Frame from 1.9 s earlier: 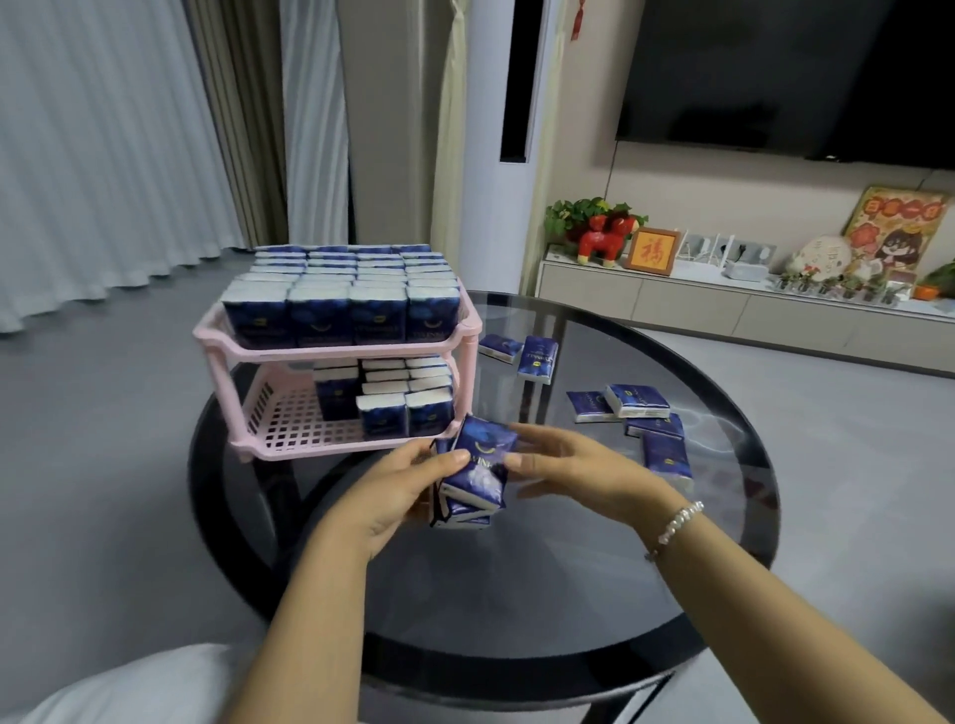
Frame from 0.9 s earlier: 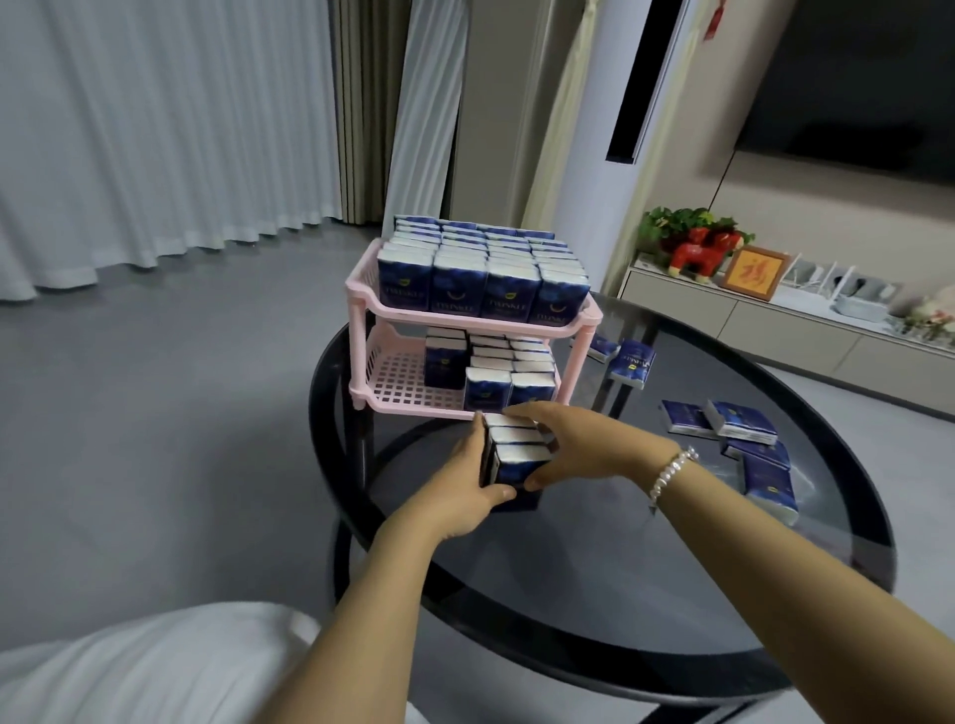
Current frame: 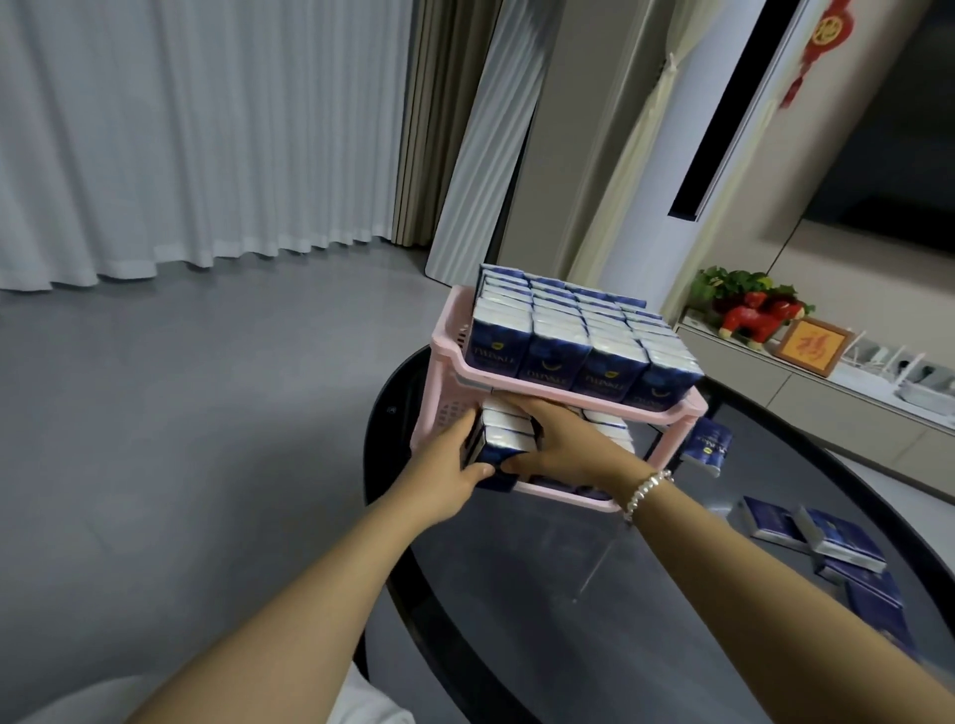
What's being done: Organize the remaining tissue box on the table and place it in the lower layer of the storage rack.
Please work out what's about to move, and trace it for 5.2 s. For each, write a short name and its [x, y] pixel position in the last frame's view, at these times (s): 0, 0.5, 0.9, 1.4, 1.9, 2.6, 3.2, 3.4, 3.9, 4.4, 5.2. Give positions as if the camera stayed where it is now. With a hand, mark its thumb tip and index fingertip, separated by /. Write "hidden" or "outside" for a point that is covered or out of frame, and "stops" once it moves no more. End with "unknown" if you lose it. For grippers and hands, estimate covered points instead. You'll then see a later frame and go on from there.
blue tissue pack: [882, 616] [882, 616] [882, 616] [882, 616] [862, 603] [836, 586] [761, 544] [757, 544] [767, 558] [746, 568] [715, 614]
blue tissue pack: [842, 537] [842, 537] [842, 537] [842, 537] [842, 537] [842, 537] [816, 530] [811, 546] [796, 532] [759, 544] [728, 574]
blue tissue pack: [858, 576] [858, 576] [858, 576] [858, 576] [858, 576] [858, 576] [858, 576] [858, 576] [858, 576] [845, 564] [836, 585]
left hand: [494, 461]/[486, 395] [492, 457]/[487, 448] [505, 456]/[491, 445] [549, 461]/[542, 452] [781, 571]/[787, 571] [851, 591]/[832, 564] [749, 502]/[745, 504] [743, 495]/[744, 504] [773, 503]/[770, 518] [755, 525]/[752, 518] [735, 552]/[715, 543]
right hand: [499, 462]/[493, 385] [512, 453]/[507, 382] [513, 446]/[513, 392] [588, 485]/[583, 450] [846, 621]/[836, 588] [882, 614]/[872, 591] [825, 529]/[828, 499] [813, 539]/[818, 522] [812, 516]/[814, 528] [853, 556]/[864, 535] [834, 581]/[862, 557]

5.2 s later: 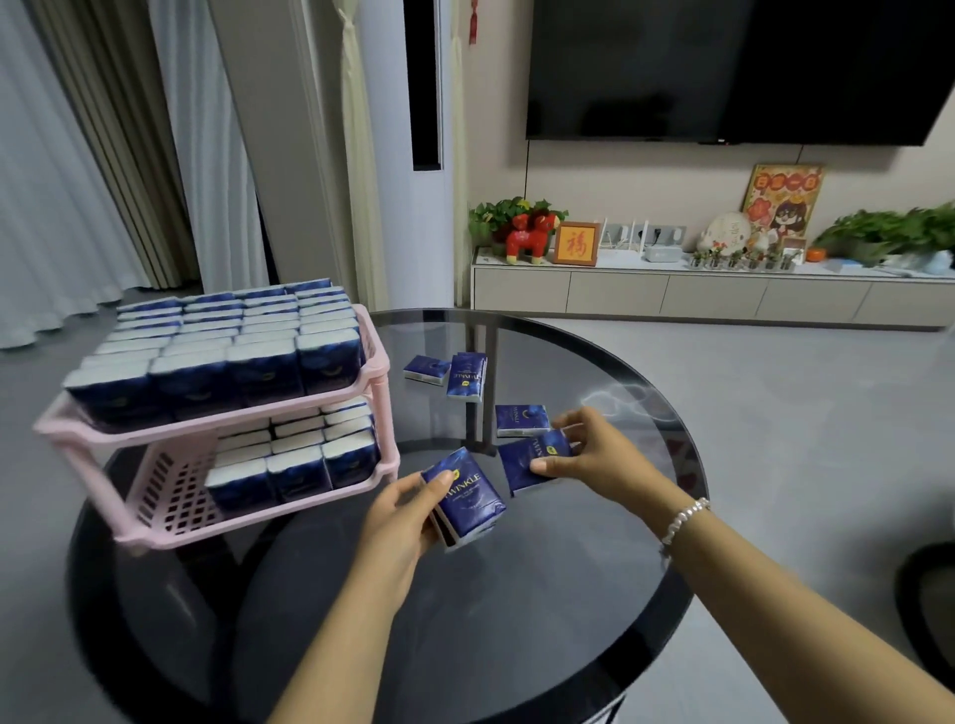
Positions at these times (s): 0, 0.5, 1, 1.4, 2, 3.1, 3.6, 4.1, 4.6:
blue tissue pack: [460, 534] hidden hidden hidden hidden [277, 549] [289, 550] hidden hidden
blue tissue pack: [464, 494] [427, 513] hidden hidden hidden [320, 539] [334, 538] hidden hidden
blue tissue pack: [534, 460] [462, 488] [454, 481] [445, 475] [434, 494] [322, 562] [338, 560] hidden hidden
blue tissue pack: [522, 419] [522, 419] [519, 418] [517, 417] [503, 441] [345, 605] [356, 602] [287, 583] [176, 563]
left hand: [451, 477]/[449, 473] [426, 471]/[433, 464] [454, 472]/[455, 466] [445, 466]/[441, 460] [434, 486]/[431, 478] [352, 626]/[277, 512] [368, 626]/[285, 522] [286, 629]/[247, 507] [175, 603]/[124, 519]
right hand: [529, 459]/[552, 426] [456, 468]/[455, 449] [479, 425]/[475, 405] [515, 413]/[529, 401] [507, 426]/[510, 402] [354, 623]/[325, 495] [366, 612]/[318, 498] [290, 605]/[242, 497] [173, 586]/[143, 485]

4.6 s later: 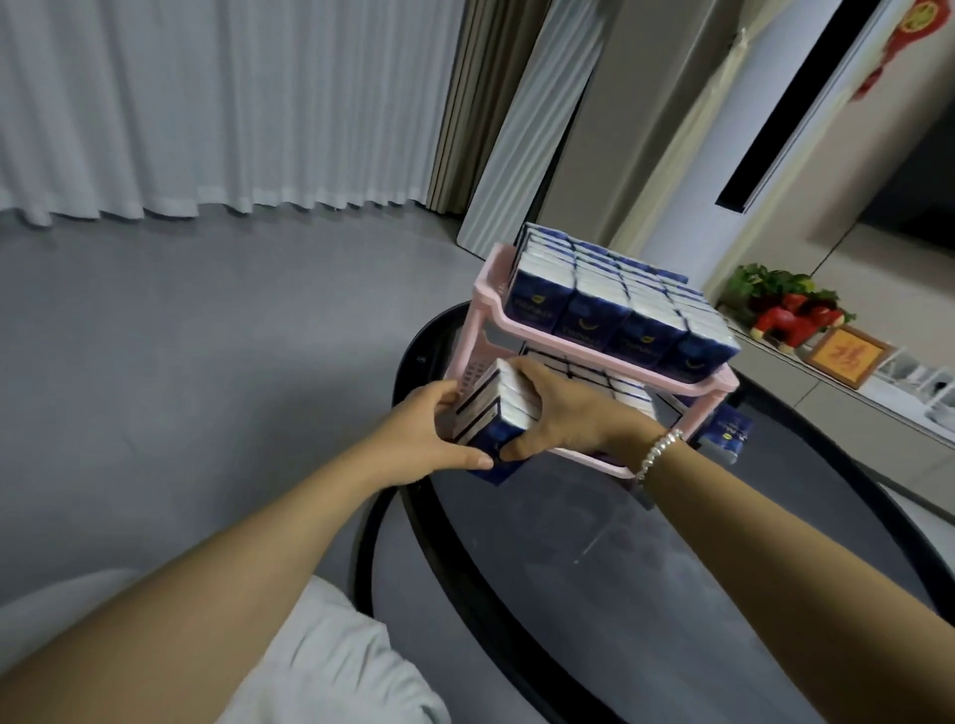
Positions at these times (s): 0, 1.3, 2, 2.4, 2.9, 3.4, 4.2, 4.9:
blue tissue pack: [498, 440] [488, 372] [491, 369] [501, 368] stops
blue tissue pack: [694, 402] [694, 402] [694, 402] [694, 402] [694, 402] [694, 402] [705, 424] [667, 572]
blue tissue pack: [724, 434] [724, 434] [724, 434] [724, 434] [724, 434] [724, 434] [732, 456] [725, 614]
blue tissue pack: hidden hidden hidden hidden hidden [757, 412] [788, 471] [854, 594]
left hand: [506, 473]/[462, 382] [467, 379]/[450, 368] [470, 379]/[451, 367] [498, 395]/[478, 378] [688, 464]/[690, 466] [727, 410]/[714, 395] [748, 445]/[716, 418] [669, 559]/[678, 547]
right hand: [500, 458]/[497, 367] [486, 371]/[491, 348] [486, 361]/[497, 342] [536, 392]/[538, 367] [736, 472]/[722, 461] [762, 424]/[777, 410] [748, 439]/[745, 433] [740, 580]/[734, 544]

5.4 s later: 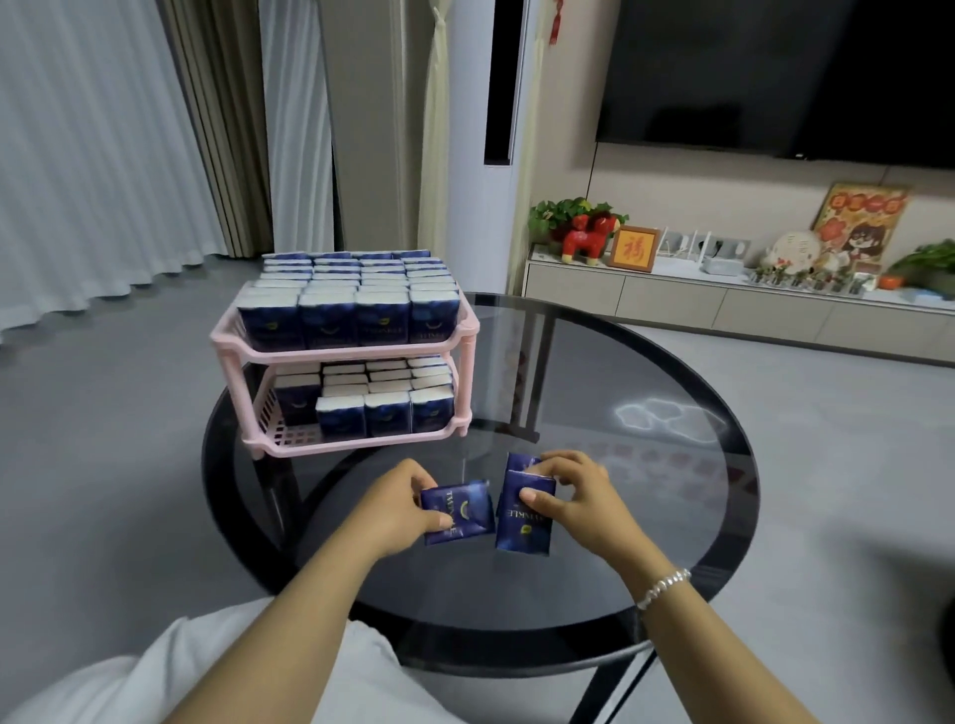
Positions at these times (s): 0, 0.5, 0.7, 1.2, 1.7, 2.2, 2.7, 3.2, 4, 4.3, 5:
blue tissue pack: [458, 511] [425, 463] [424, 455] [424, 448] [410, 446] [395, 451] [373, 449] [383, 435] hidden hidden hidden
blue tissue pack: [525, 512] [502, 462] [503, 451] [504, 438] [444, 448] [426, 448] [411, 452] [404, 428] hidden hidden hidden
blue tissue pack: [521, 464] [521, 464] [521, 464] [521, 464] [521, 464] [511, 494] [484, 461] [400, 428] [244, 471] [219, 443] [225, 415]
left hand: [447, 521]/[433, 498] [423, 457]/[422, 437] [418, 456]/[420, 434] [410, 449]/[416, 443] [432, 441]/[440, 449] [418, 445]/[422, 447] [406, 449]/[410, 451] [414, 436]/[422, 426] [306, 476]/[308, 434] [286, 455]/[249, 431] [275, 428]/[249, 419]
right hand: [518, 490]/[521, 479] [514, 448]/[514, 438] [520, 438]/[519, 413] [512, 446]/[525, 444] [446, 462]/[466, 475] [517, 489]/[529, 447] [500, 453]/[508, 447] [435, 435]/[419, 424] [323, 472]/[306, 440] [296, 447]/[279, 387] [288, 418]/[269, 359]

